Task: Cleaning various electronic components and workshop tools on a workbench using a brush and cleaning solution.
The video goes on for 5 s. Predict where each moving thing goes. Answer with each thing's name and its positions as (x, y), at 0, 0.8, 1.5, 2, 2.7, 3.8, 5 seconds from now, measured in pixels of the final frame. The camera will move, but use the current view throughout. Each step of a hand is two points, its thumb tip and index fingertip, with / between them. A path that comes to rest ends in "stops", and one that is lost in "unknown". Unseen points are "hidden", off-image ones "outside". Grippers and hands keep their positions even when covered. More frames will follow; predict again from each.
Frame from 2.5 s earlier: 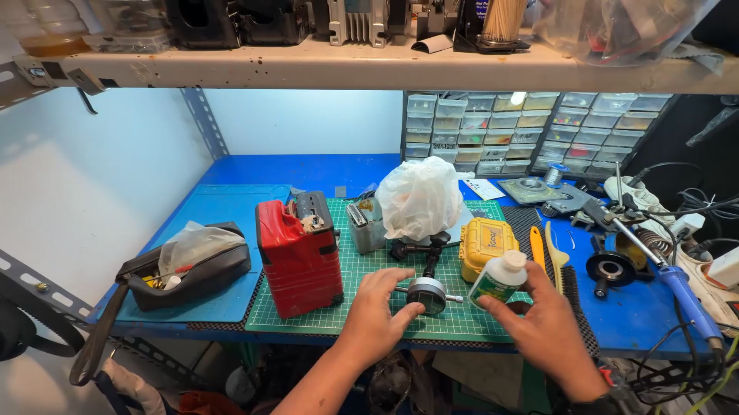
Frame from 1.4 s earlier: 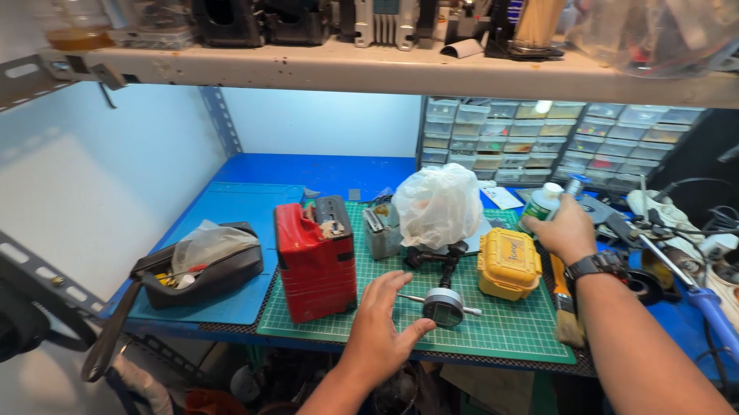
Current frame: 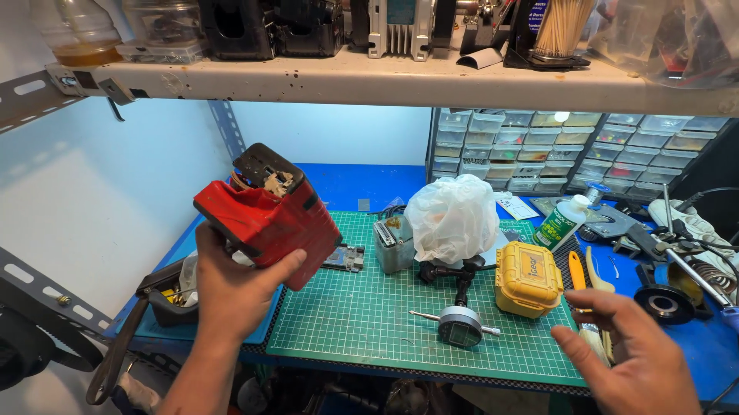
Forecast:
red-taped battery pack: (269, 217) (299, 242) (308, 262) stops
crumpled white plastic bag: (453, 219) (453, 219) (444, 212) (497, 203) (517, 207) stops
wooden brush with black bristles: (598, 280) (598, 280) (598, 280) (598, 280) (598, 280) (627, 300) (462, 205)
left hand: (301, 257)/(237, 216) (328, 268)/(270, 238) (331, 289)/(278, 265) (333, 299)/(259, 249) (350, 301)/(257, 269) (349, 326)/(279, 281) (343, 317)/(296, 289)
right hand: (562, 336)/(574, 301) (585, 325)/(608, 305) (456, 211)/(458, 191) (514, 196)/(503, 181) (609, 267)/(625, 261) (646, 338)/(610, 290) (487, 223)/(485, 209)

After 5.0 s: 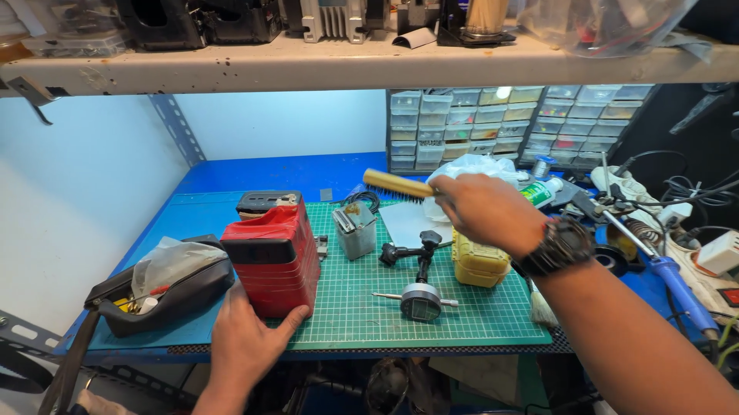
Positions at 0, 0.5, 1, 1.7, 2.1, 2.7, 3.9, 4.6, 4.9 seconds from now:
wooden brush with black bristles: (406, 187) (373, 162) (353, 162) (320, 184) (363, 176) (341, 200) (325, 150) (567, 210) (564, 265)
right hand: (440, 203)/(438, 190) (391, 179)/(390, 177) (365, 189)/(363, 183) (341, 191)/(335, 183) (378, 196)/(384, 190) (372, 200)/(358, 199) (341, 165)/(342, 164) (585, 248)/(577, 230) (578, 290)/(585, 272)

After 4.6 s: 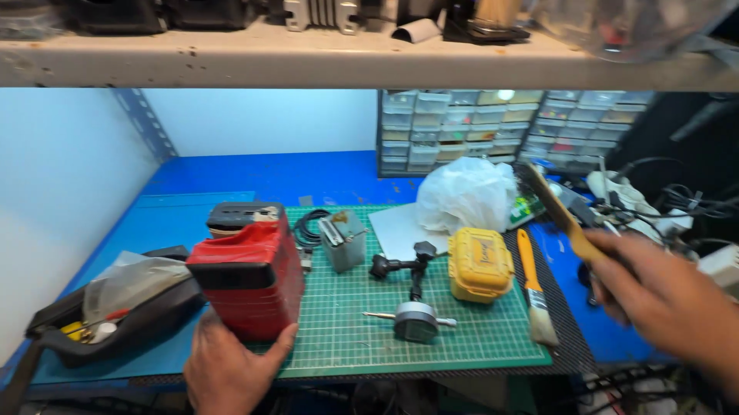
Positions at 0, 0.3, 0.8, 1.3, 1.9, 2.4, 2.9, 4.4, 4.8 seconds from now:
red-taped battery pack: (247, 271) (246, 268) (246, 272) (250, 272) (257, 273) (262, 275) (264, 271) (259, 271) (257, 269)
wooden brush with black bristles: (559, 214) (563, 275) (567, 275) (554, 249) stops
orange-handled paintbrush: (533, 288) (533, 288) (533, 288) (562, 267) (382, 163) (345, 136) hidden (355, 181) (350, 174)
left hand: (295, 328)/(227, 305) (290, 333)/(226, 308) (291, 335)/(224, 311) (293, 333)/(224, 310) (296, 332)/(227, 295) (295, 332)/(227, 290) (296, 329)/(230, 289) (294, 326)/(231, 287) (294, 326)/(229, 293)
right hand: (588, 263)/(578, 242) (577, 305)/(583, 285) (560, 306)/(562, 289) (568, 307)/(582, 287) (365, 180)/(371, 171) (348, 144)/(347, 142) (343, 138)/(347, 137) (329, 148)/(341, 163) (361, 160)/(369, 161)

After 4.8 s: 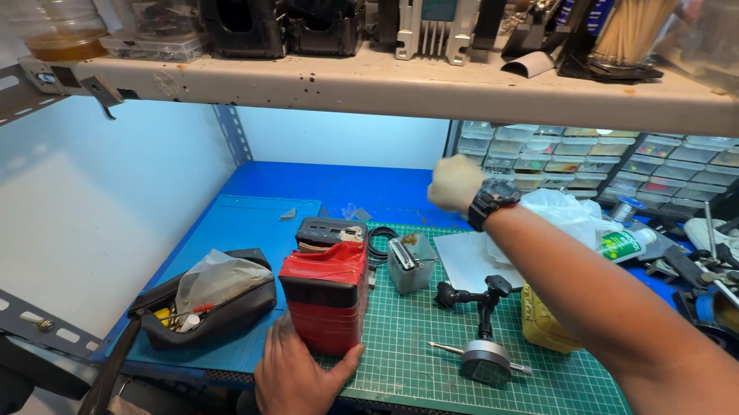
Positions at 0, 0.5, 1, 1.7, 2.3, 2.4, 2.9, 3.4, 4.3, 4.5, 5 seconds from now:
orange-handled paintbrush: (423, 197) (417, 188) (416, 170) (351, 184) (377, 188) (340, 199) (412, 200) (499, 207) (420, 188) (435, 189) (374, 181)
right hand: (435, 183)/(443, 185) (431, 177)/(429, 180) (408, 178)/(408, 178) (354, 164)/(352, 176) (370, 181)/(372, 187) (345, 194)/(341, 195) (414, 195)/(411, 199) (512, 205)/(504, 198) (424, 194)/(421, 188) (437, 190)/(437, 187) (400, 178)/(395, 173)

